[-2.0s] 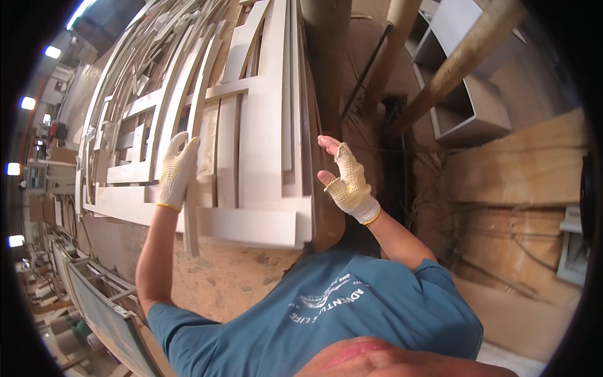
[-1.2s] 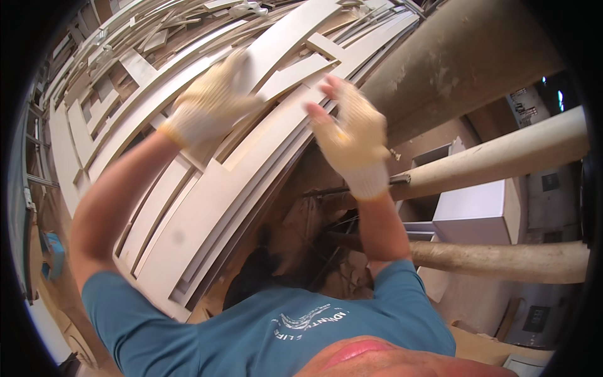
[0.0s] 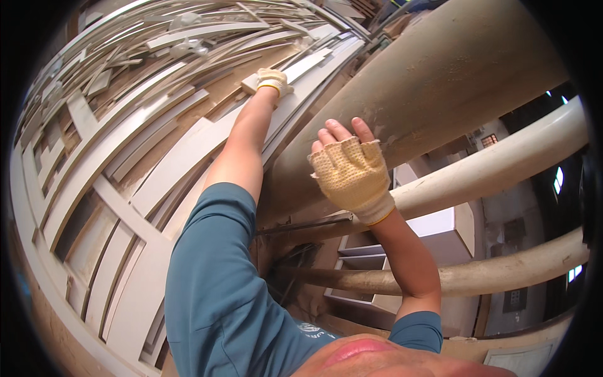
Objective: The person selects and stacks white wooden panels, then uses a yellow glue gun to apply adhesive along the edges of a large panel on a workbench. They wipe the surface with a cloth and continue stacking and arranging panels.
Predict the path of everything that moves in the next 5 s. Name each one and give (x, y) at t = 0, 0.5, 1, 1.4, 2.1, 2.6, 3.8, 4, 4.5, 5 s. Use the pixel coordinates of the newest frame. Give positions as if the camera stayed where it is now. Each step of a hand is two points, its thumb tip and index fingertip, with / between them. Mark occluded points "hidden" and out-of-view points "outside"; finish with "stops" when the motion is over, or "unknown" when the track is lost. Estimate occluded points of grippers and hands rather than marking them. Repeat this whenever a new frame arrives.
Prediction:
short white board offcut: (297, 69) (305, 63) (297, 64) (298, 63) (306, 53) hidden hidden hidden hidden hidden
left hand: (293, 90)/(279, 81) (303, 81)/(290, 76) (277, 74)/(276, 71) (290, 83)/(282, 72) (307, 53)/(306, 43) unknown
right hand: (323, 160)/(319, 149) (316, 159)/(320, 148) (325, 165)/(320, 157) (326, 168)/(320, 160) (323, 162)/(320, 151) (318, 135)/(313, 124) (62, 335)/(55, 324) unknown

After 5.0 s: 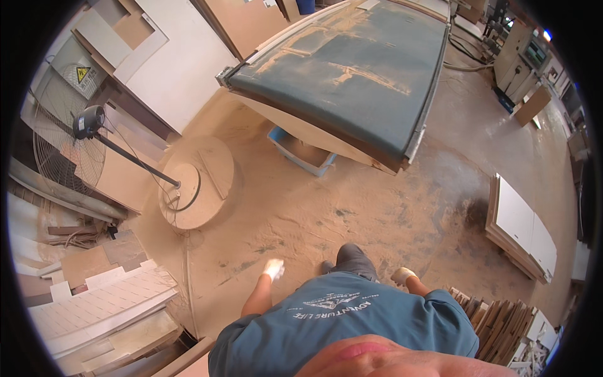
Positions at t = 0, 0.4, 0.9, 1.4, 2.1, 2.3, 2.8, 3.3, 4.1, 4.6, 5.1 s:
long narrow white strip: (294, 31) (294, 31) (256, 26) (274, 22) (313, 58) (312, 91) (354, 107) (493, 182) (534, 341) (527, 339) hidden
left hand: (282, 260)/(284, 265) (268, 179)/(268, 180) (252, 71)/(245, 71) (272, 70)/(265, 66) (296, 112)/(294, 117) (312, 96)/(316, 110) (358, 95)/(360, 103) (501, 168)/(501, 185) (436, 189)/(433, 186) (445, 184)/(441, 185) (387, 210)/(382, 212)
right hand: (391, 278)/(393, 281) (361, 207)/(364, 210) (330, 147)/(331, 150) (287, 111)/(292, 114) (303, 124)/(316, 126) (293, 192)/(311, 192) (316, 240)/(329, 241) (348, 245)/(356, 262) (534, 325)/(527, 337) (536, 326)/(535, 342) (466, 223)/(462, 217)

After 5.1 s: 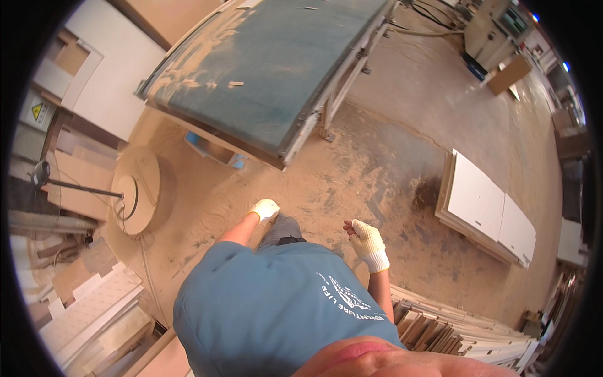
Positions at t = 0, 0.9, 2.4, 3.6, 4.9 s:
wide white panel with label: (251, 4) (251, 4) (251, 4) (186, 42) (330, 179)
medium narrow white strip with label: hidden hidden (184, 33) (172, 44) (294, 67)
small wood block: (236, 84) (203, 108) hidden hidden hidden
left hand: (278, 209)/(276, 211) (174, 231)/(178, 233) (174, 69)/(174, 67) (169, 68)/(175, 70) (281, 96)/(282, 92)
right hand: (353, 234)/(347, 227) (234, 115)/(236, 109) (197, 158)/(200, 157) (191, 58)/(197, 64) (312, 236)/(308, 247)

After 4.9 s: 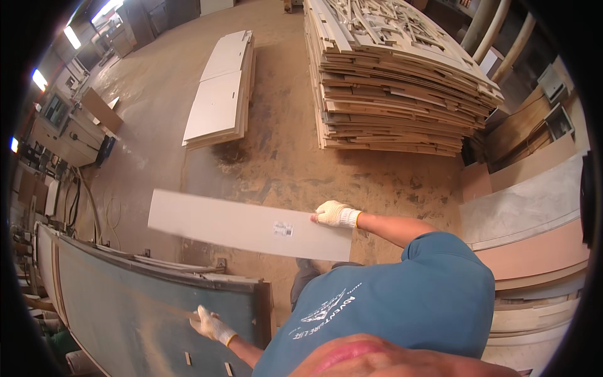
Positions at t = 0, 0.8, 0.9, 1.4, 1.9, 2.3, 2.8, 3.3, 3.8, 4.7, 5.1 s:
wide white panel with label: (250, 227) outside outside outside outside outside outside outside outside hidden hidden
medium narrow white strip with label: (170, 309) (213, 51) (214, 47) (219, 32) (217, 26) (225, 9) outside outside outside hidden hidden
left hand: (202, 313)/(199, 315) (212, 95)/(200, 95) (213, 86)/(201, 87) (226, 55)/(218, 60) (227, 42)/(218, 47) (233, 22)/(229, 25) (268, 0)/(262, 2) outside (268, 23)/(266, 26) outside (211, 17)/(212, 19)
right hand: (309, 224)/(322, 223) (364, 14)/(366, 19) (361, 12)/(363, 18) (352, 1)/(353, 6) outside outside outside outside outside (249, 1)/(249, 3) (211, 1)/(208, 4)

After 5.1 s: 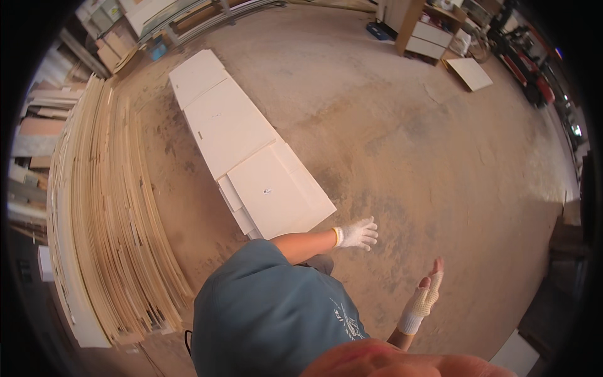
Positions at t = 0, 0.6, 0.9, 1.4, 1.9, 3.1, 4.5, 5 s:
small wood block: hidden hidden hidden hidden hidden (156, 13) (138, 30) (136, 28)
left hand: (373, 221)/(379, 233) (447, 136)/(449, 132) (344, 125)/(340, 126) (311, 86)/(307, 87) (275, 39)/(275, 42) (196, 47)/(198, 49) (114, 85)/(114, 86) (117, 74)/(117, 75)
right hand: (426, 275)/(432, 258) (453, 210)/(451, 216) (448, 165)/(447, 169) (373, 53)/(372, 56) (349, 41)/(351, 42) (186, 17)/(186, 18) (149, 32)/(150, 32) (147, 32)/(148, 32)

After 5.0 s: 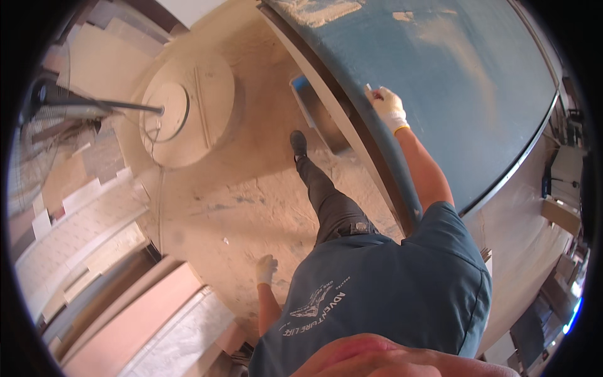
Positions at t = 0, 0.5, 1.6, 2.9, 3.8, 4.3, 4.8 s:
small wood block: (368, 90) outside hidden hidden hidden hidden hidden
left hand: (271, 257)/(272, 256) (226, 217)/(230, 222) (204, 184)/(208, 189) (294, 178)/(291, 176) (450, 325)/(442, 330) (515, 263)/(510, 267) (548, 231)/(547, 229)
right hand: (371, 93)/(376, 97) (403, 3)/(409, 10) (336, 2)/(332, 2) (317, 330)/(315, 329) (434, 310)/(431, 306) (516, 277)/(514, 270) (548, 238)/(548, 232)

